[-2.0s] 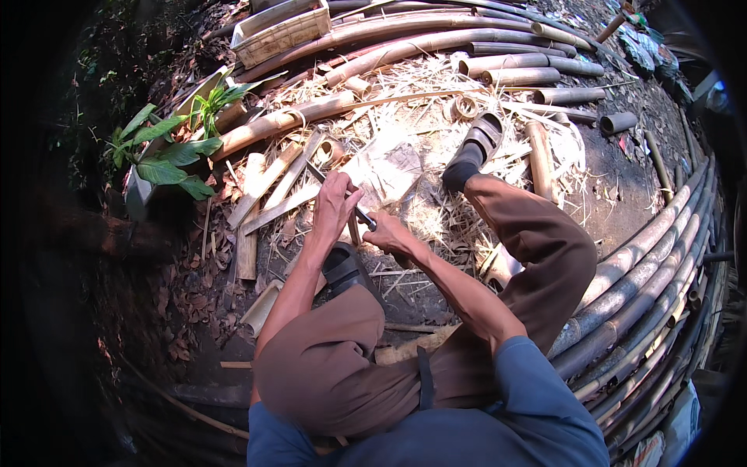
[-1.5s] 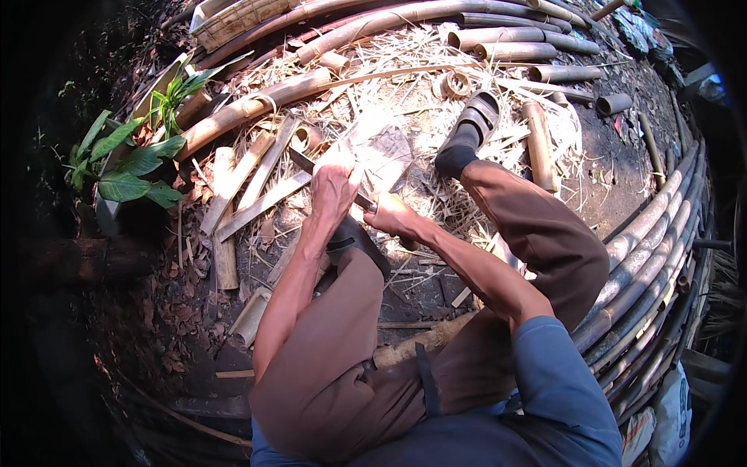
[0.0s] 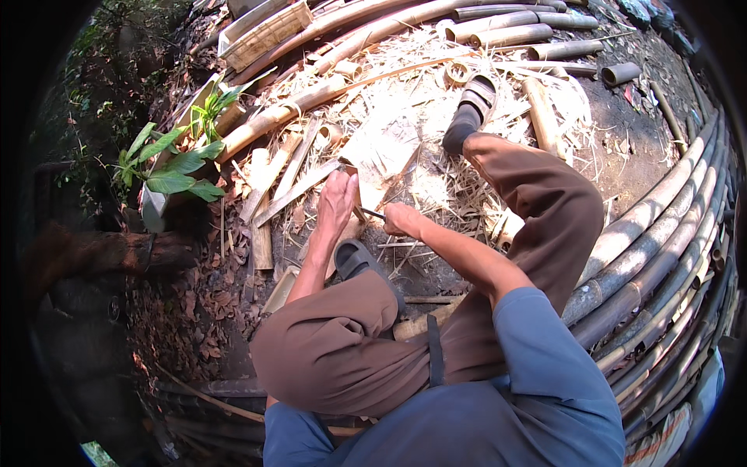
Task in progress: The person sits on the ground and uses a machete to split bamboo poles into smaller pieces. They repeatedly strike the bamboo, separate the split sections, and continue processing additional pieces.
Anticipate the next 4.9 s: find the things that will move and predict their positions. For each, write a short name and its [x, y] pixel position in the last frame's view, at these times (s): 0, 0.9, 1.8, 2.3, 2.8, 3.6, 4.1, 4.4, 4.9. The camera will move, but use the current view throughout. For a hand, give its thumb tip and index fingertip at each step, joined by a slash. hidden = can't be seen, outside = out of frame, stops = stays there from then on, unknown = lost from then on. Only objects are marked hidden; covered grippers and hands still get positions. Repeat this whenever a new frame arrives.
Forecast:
machete with dark handle: [366, 211] [322, 216] [340, 215] [327, 221] [362, 212] [373, 220] stops
short flat bamboo slat: [354, 193] [334, 218] [331, 214] [331, 213] [322, 244] [320, 218] [318, 198] [315, 215] [296, 213]
flat split bamboo slat: [357, 202] [332, 199] [316, 184] [317, 195] [279, 217] stops
left hand: [344, 182]/[337, 191] [315, 222]/[319, 225] [318, 217]/[322, 217] [313, 222]/[317, 220] [283, 264]/[292, 260] [286, 267]/[284, 261] [283, 173]/[306, 169] [270, 203]/[301, 181] [251, 219]/[269, 202]
right hand: [378, 224]/[381, 219] [349, 244]/[363, 246] [356, 239]/[367, 245] [358, 242]/[370, 250] [380, 239]/[396, 243] [435, 95]/[437, 90] [354, 206]/[355, 204] [341, 207]/[359, 226] [401, 234]/[408, 209]

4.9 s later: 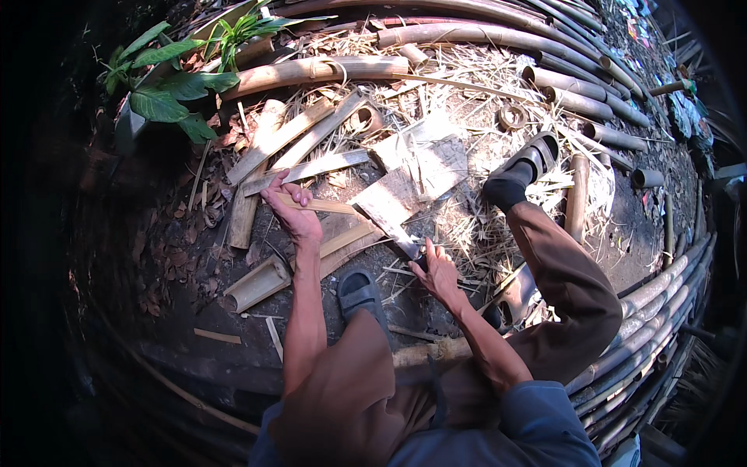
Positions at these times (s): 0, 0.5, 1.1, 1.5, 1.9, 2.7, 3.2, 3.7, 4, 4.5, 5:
machete with dark handle: [391, 236] [386, 241] [380, 237] [385, 239] [380, 232] [404, 218] [399, 222] [398, 217] [402, 178] [404, 168] [355, 179]
short flat bamboo slat: [317, 204] [335, 215] [348, 216] [357, 232] [343, 229] [362, 207] [371, 194] [348, 186] [349, 250] [338, 274] [344, 288]
left hand: [260, 192]/[288, 176] [309, 206]/[312, 200] [354, 209]/[351, 200] [356, 244]/[344, 234] [323, 239]/[332, 245] [331, 209]/[339, 218] [366, 193]/[363, 183] [358, 214]/[357, 206] [345, 288]/[348, 264] [331, 296]/[336, 288] [350, 281]/[349, 288]
right hand: [413, 259]/[428, 236] [397, 276]/[404, 277] [400, 273]/[402, 287] [403, 266]/[412, 268] [397, 264]/[406, 269] [411, 251]/[414, 261] [414, 254]/[420, 263] [414, 259]/[427, 255] [422, 221]/[429, 222] [423, 210]/[429, 222] [381, 207]/[359, 229]

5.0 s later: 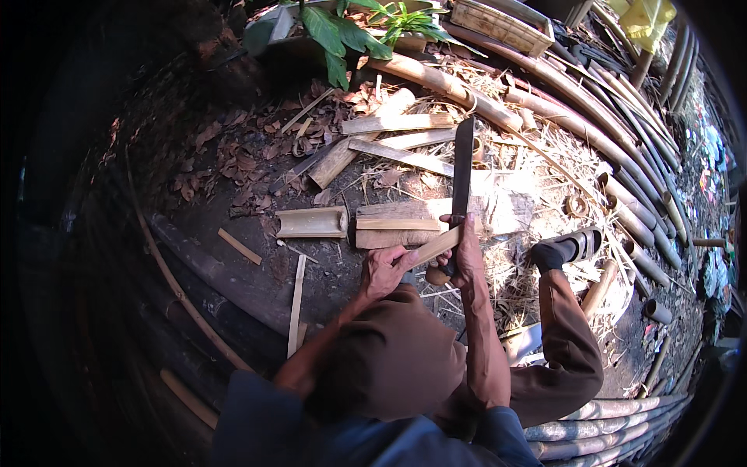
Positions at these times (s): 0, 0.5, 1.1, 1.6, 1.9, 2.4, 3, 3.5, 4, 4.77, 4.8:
machete with dark handle: [461, 187] [451, 228] [468, 255] [423, 251] [399, 242] [411, 243] [445, 249] [499, 226] [506, 235] [486, 220] [485, 221]
short flat bamboo slat: [430, 250] [269, 235] [256, 252] stops
flat split bamboo slat: [397, 223] [397, 223] [397, 223] [403, 226] [424, 220] [437, 222] [436, 218] [441, 246] [453, 209] [478, 223] [477, 225]
left hand: [421, 254]/[410, 263] [291, 249]/[291, 255] [354, 238]/[344, 228] [370, 232]/[359, 225] [379, 217]/[372, 207] [401, 212]/[391, 192] [426, 210]/[420, 196] [424, 242]/[434, 229] [450, 205]/[453, 194] [469, 217]/[470, 228] [468, 218]/[470, 229]
right hand: [475, 214]/[445, 223] [463, 255]/[455, 272] [464, 283]/[460, 295] [430, 287]/[437, 287] [415, 285]/[424, 286] [430, 279]/[434, 286] [446, 275]/[447, 288] [486, 257]/[490, 260] [489, 276]/[507, 252] [493, 242]/[477, 259] [493, 243]/[477, 260]

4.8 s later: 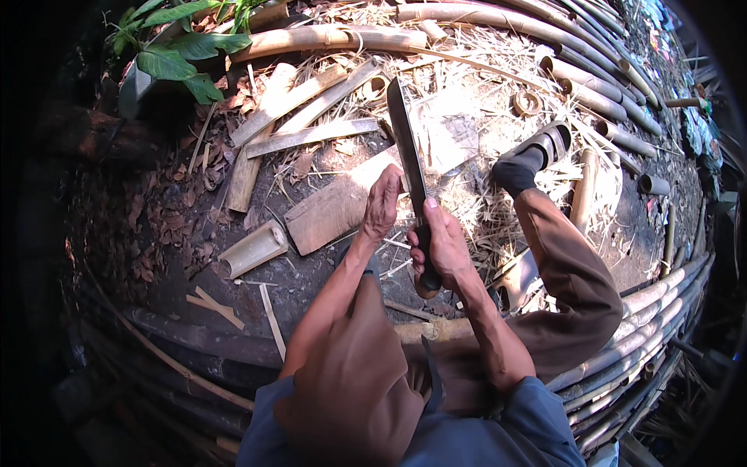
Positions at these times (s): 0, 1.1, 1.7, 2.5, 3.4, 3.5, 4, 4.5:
machete with dark handle: [410, 173] [411, 158] [385, 155] [388, 132] [401, 144] [397, 143] [397, 176] [398, 187]
flat split bamboo slat: [400, 183] [405, 177] [383, 184] [395, 167] [426, 146] [427, 143] [427, 144] [418, 155]
left hand: [392, 173]/[402, 181] [398, 166]/[409, 172] [332, 206]/[332, 193] [320, 215]/[325, 210] [439, 148]/[430, 143] [440, 146]/[433, 137] [440, 143]/[430, 142] [429, 164]/[423, 150]
right hand: [429, 196]/[421, 222] [422, 202]/[415, 182] [407, 207]/[402, 186] [413, 185]/[414, 165] [417, 192]/[418, 187] [416, 188]/[418, 181] [407, 199]/[408, 185] [407, 212]/[406, 198]

